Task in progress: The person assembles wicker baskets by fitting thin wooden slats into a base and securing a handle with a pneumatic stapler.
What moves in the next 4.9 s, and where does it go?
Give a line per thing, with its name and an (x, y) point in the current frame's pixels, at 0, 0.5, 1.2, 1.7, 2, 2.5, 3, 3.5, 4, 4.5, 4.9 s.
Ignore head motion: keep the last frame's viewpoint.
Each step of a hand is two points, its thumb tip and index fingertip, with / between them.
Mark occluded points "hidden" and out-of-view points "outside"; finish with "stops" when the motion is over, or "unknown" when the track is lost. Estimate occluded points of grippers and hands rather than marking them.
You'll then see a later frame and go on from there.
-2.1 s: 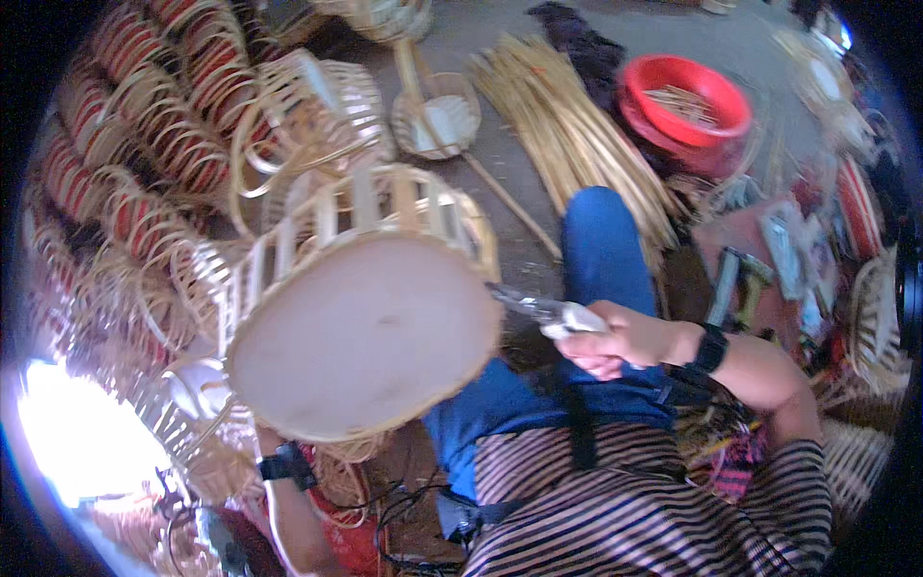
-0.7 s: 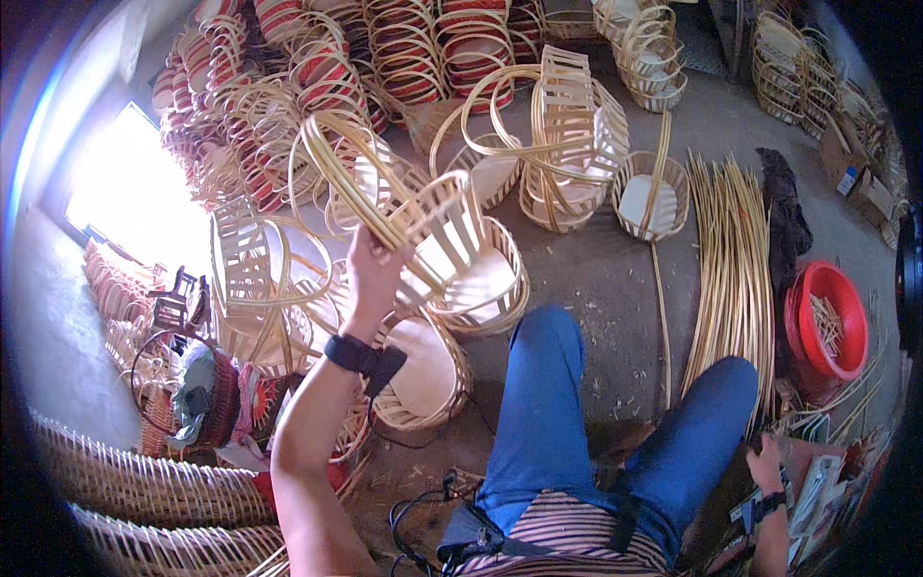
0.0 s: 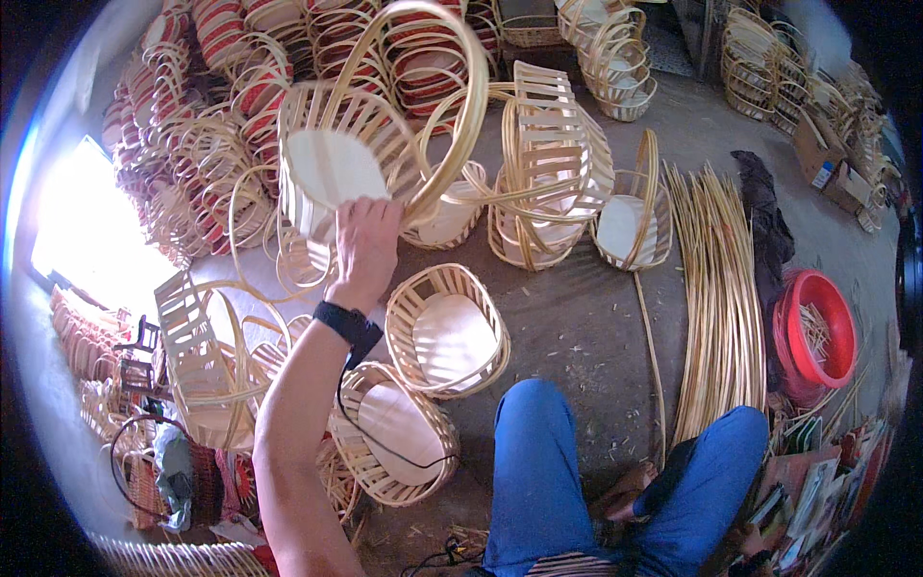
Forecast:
finished wicker basket with multi-strip handle: (350, 159) (516, 101) (519, 109) stops
long bamboo handle strip: hidden hidden hidden hidden (700, 350) (735, 382) (701, 284) (627, 357) (615, 360) (546, 394) (683, 227)
left hand: (405, 212)/(407, 201) (494, 170)/(490, 132) (498, 420)/(506, 422) (493, 431)/(496, 431) (506, 435)/(508, 434) (559, 395)/(561, 391) (616, 316)/(623, 267) (531, 329)/(513, 321) (565, 391)/(539, 396) (634, 375)/(607, 380) (495, 345)/(484, 317)
right hand: (742, 515)/(750, 509) (724, 532)/(733, 525) (678, 462)/(687, 451) (699, 425)/(699, 424) (694, 435)/(699, 427) (733, 496)/(737, 501) (755, 498)/(758, 505) (749, 386)/(760, 386) (727, 386)/(727, 397) (731, 418)/(717, 430) (774, 390)/(770, 393)

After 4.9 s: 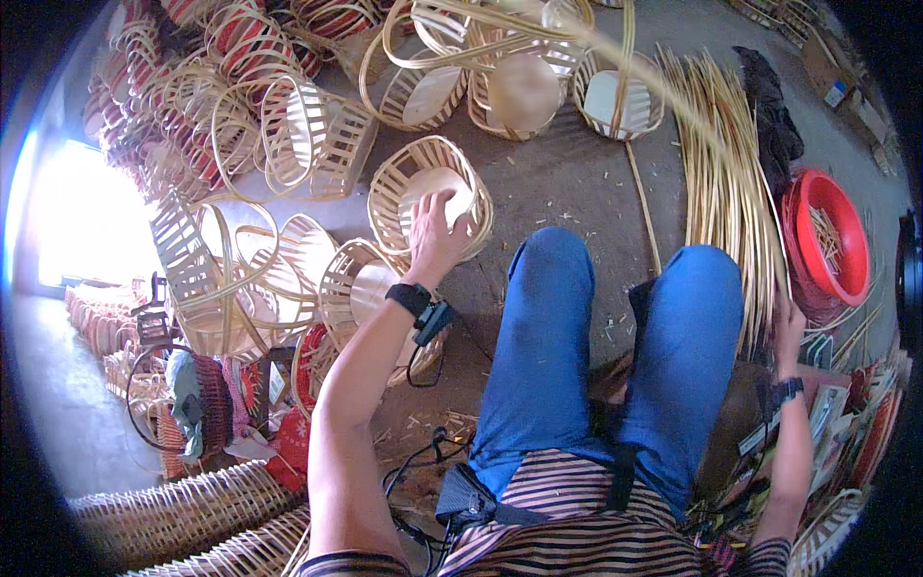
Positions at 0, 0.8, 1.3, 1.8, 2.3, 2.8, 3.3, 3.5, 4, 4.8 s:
oval slatted basket with white base: (428, 199) (470, 134) (651, 275) (638, 273) (613, 279) (636, 286) (642, 291) (640, 294) (648, 306) (651, 302)
long bamboo handle strip: (678, 104) (774, 83) (680, 117) (643, 120) (646, 97) (674, 120) (687, 141) (682, 151) (701, 180) (698, 187)
yellow and black pneumatic stapler: (752, 487) (752, 487) (752, 487) (752, 487) (752, 487) (745, 472) (769, 442) (744, 439) (703, 438) (690, 439)
left hand: (476, 207)/(463, 180) (408, 85)/(396, 86) (722, 236)/(685, 209) (683, 240)/(665, 144) (621, 309)/(671, 212) (671, 300)/(704, 220) (678, 310)/(719, 214) (670, 311)/(715, 213) (681, 321)/(729, 223) (681, 313)/(730, 218)
right hand: (784, 290)/(779, 295) (809, 317)/(800, 309) (695, 330)/(687, 317) (633, 355)/(622, 367) (734, 404)/(738, 401) (738, 472)/(750, 472) (757, 447)/(759, 440) (725, 449)/(735, 428) (677, 448)/(689, 421) (672, 443)/(697, 398)

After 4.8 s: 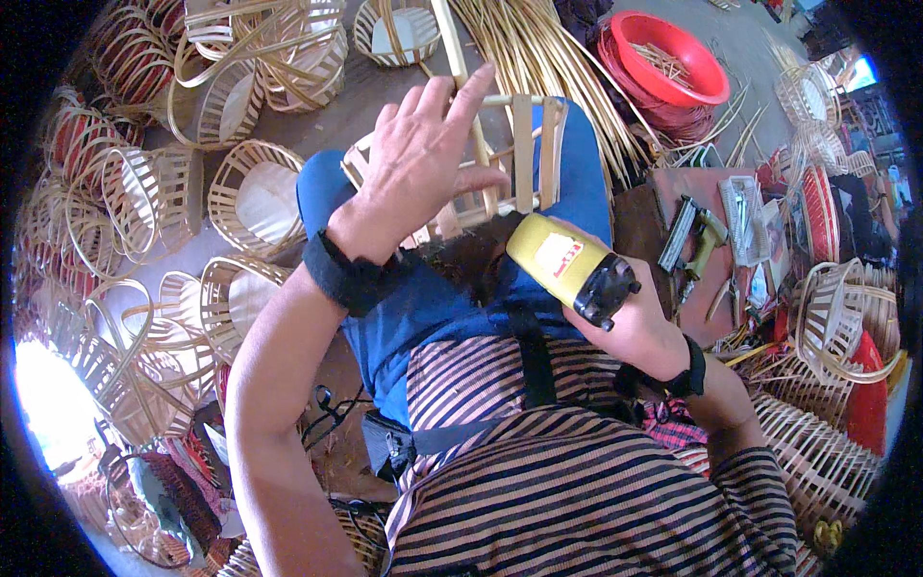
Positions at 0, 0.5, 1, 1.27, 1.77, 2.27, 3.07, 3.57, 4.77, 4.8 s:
oval slatted basket with white base: (464, 169) (465, 190) (443, 213) (443, 218) (444, 219) (439, 209) (431, 195) (409, 186) (447, 161) (444, 165)
long bamboo handle strip: (451, 43) (441, 34) (436, 48) (455, 56) (453, 58) (414, 28) outside outside (81, 140) (87, 136)
yellow and black pneumatic stapler: (567, 267) (630, 216) (580, 217) (575, 207) (571, 204) (576, 204) (681, 230) (702, 288) hidden hidden
left hand: (505, 165)/(498, 51) (492, 180)/(455, 48) (482, 218)/(450, 96) (487, 201)/(485, 98) (488, 194)/(484, 96) unknown
right hand: (574, 293)/(568, 234) (616, 254)/(612, 221) (578, 259)/(569, 222) (573, 248)/(564, 206) (570, 246)/(559, 207) (572, 243)/(563, 206) (676, 257)/(683, 230) (695, 296)/(721, 283) (470, 258)/(474, 232) (474, 254)/(476, 227)

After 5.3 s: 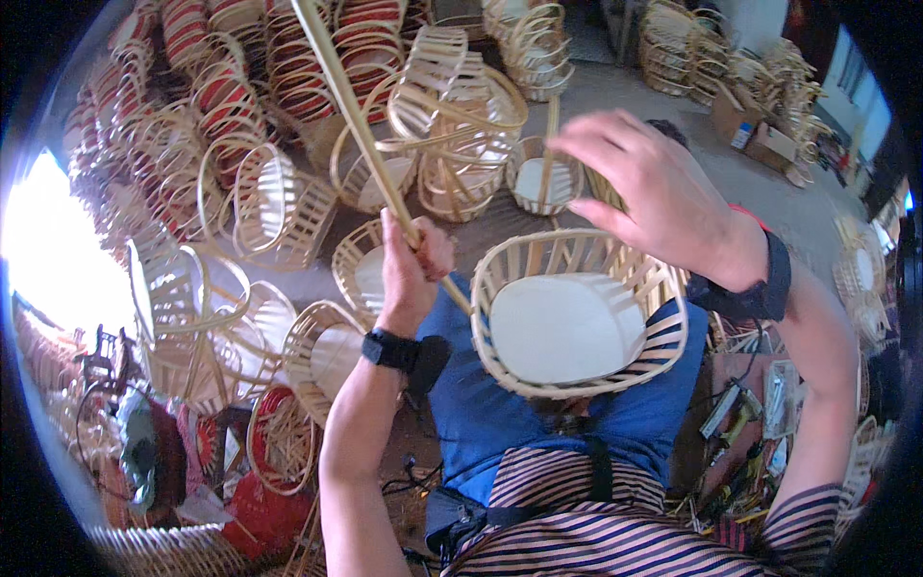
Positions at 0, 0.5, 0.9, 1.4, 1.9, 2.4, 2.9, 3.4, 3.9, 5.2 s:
oval slatted basket with white base: (577, 313) (593, 317) (597, 318) (597, 314) (575, 311) (543, 302) (652, 305) (658, 301) (567, 311) (573, 335)
long bamboo handle strip: (329, 65) (349, 12) (532, 53) (623, 169) (624, 177) (654, 165) (675, 142) (683, 110) (567, 93) (569, 175)
left hand: (391, 199)/(432, 246) (408, 179)/(455, 240) (418, 197)/(443, 256) (459, 189)/(465, 228) (402, 212)/(407, 215) (377, 159)/(385, 156) (712, 163)/(704, 150) (730, 134)/(723, 116) (663, 273)/(662, 254) (615, 291)/(600, 309)
right hand: (592, 188)/(575, 132) (423, 37)/outside (505, 91)/(610, 67) (614, 177)/(669, 171) (752, 222)/(775, 200) (784, 235)/(800, 243) (779, 212)/(796, 222) (731, 212)/(720, 221) (705, 233)/(687, 241) (598, 369)/(570, 372)

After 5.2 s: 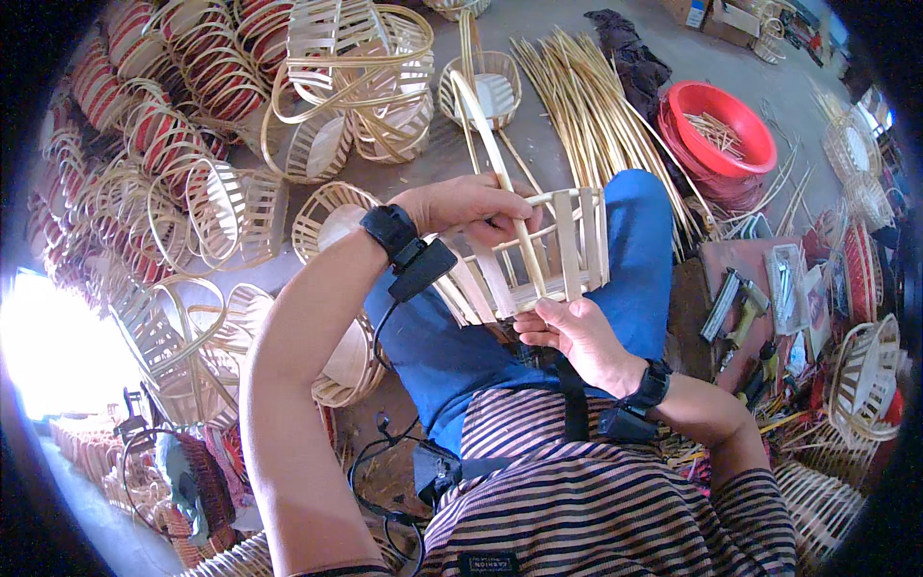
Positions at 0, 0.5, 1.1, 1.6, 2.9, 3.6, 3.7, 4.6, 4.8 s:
oval slatted basket with white base: (516, 257) (503, 239) (524, 235) (513, 240) (522, 240) (526, 271) (526, 272) (537, 251) (506, 248)
long bamboo handle strip: (464, 89) (451, 94) (491, 80) (478, 78) (511, 121) (491, 74) (491, 73) (521, 63) (485, 57)
yellow and black pneumatic stapler: (763, 372) (763, 372) (762, 371) (784, 360) (612, 312) (626, 265) (626, 263) (754, 309) (767, 337)
left hand: (547, 200)/(539, 223) (521, 226)/(513, 132) (543, 226)/(546, 158) (546, 225)/(550, 157) (559, 216)/(555, 154) (565, 263)/(524, 158) (565, 264)/(527, 157) (499, 260)/(479, 219) (584, 241)/(563, 199)
right hand: (553, 289)/(531, 295) (517, 262)/(503, 279) (761, 369)/(775, 367) (777, 360)/(784, 359) (620, 350)/(619, 325) (639, 307)/(633, 266) (637, 306)/(632, 266) (753, 309)/(764, 295) (761, 338)/(774, 331)

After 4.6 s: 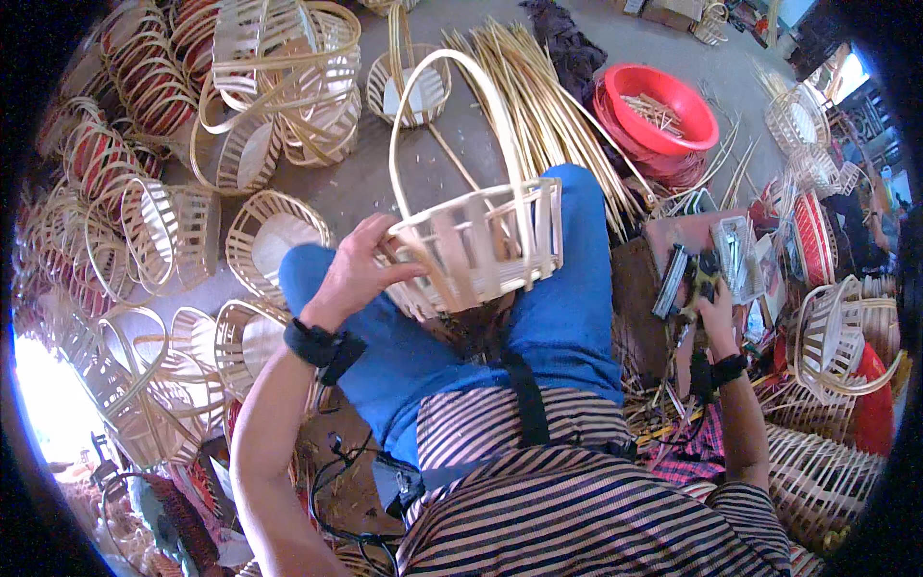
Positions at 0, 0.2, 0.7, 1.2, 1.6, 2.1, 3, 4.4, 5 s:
oval slatted basket with white base: (473, 248) (442, 248) (433, 252) (430, 221) (383, 313) (355, 348) (405, 274) (450, 251) (457, 233)
long bamboo handle strip: (447, 55) (409, 52) (393, 54) (440, 11) (298, 123) (243, 140) (295, 92) (391, 57) (400, 56)
yellow and black pneumatic stapler: (705, 281) (720, 306) (714, 317) (710, 333) stops
long bamboo handle strip: hidden hidden hidden hidden hidden hidden (529, 186) (400, 94) (407, 96)
left hand: (435, 261)/(411, 220) (521, 233)/(497, 192) (543, 250)/(550, 207) (356, 206)/(350, 154) (261, 294)/(277, 312) (239, 302)/(259, 324) (277, 237)/(303, 268) (453, 175)/(471, 174) (454, 190)/(425, 108)
right hand: (703, 280)/(712, 266) (714, 307)/(727, 299) (706, 322)/(722, 314) (679, 271)/(700, 249) (574, 275)/(580, 260) (552, 278)/(564, 269) (551, 262)/(555, 265) (499, 263)/(482, 266) (478, 301)/(471, 318)

